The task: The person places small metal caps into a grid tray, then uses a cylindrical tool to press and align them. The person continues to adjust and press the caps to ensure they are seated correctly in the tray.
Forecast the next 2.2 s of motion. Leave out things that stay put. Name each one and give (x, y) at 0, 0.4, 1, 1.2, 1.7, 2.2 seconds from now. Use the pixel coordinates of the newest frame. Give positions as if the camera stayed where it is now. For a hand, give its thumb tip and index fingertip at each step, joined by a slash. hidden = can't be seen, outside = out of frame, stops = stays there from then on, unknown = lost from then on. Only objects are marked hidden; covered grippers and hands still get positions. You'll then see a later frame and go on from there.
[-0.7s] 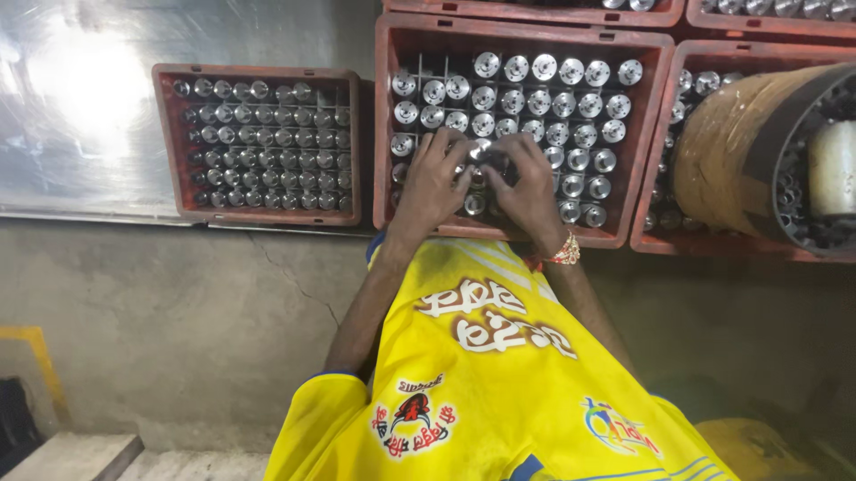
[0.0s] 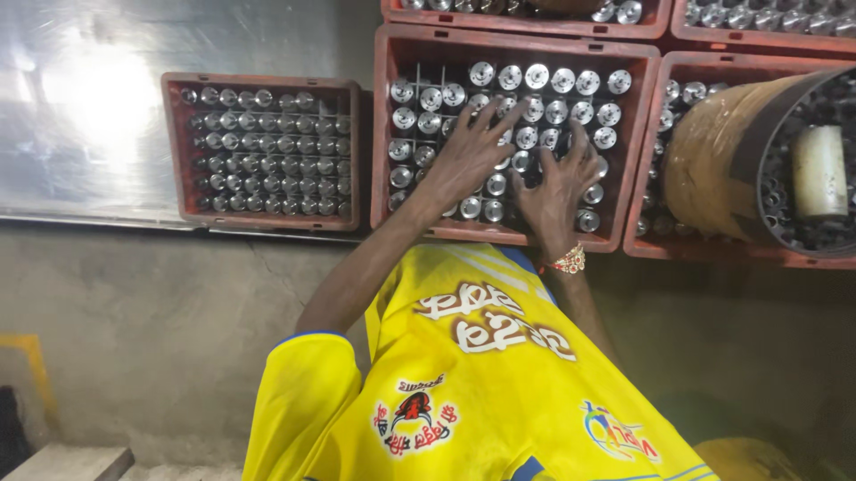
shiny metal cylinder: (500, 159) (460, 148) (500, 160) hidden hidden hidden
shiny metal cylinder: (523, 162) (579, 188) (528, 161) hidden hidden hidden
shiny metal cylinder: (571, 164) (571, 164) (571, 164) (571, 164) (587, 175) (580, 176)
left hand: (489, 162)/(504, 154) (474, 164)/(473, 135) (503, 174)/(504, 150) (525, 172)/(536, 151) (531, 177)/(545, 146) (536, 186)/(554, 152)
right hand: (512, 176)/(538, 154) (586, 186)/(585, 165) (533, 170)/(542, 157) (570, 170)/(588, 159) (590, 186)/(609, 170) (574, 185)/(586, 164)

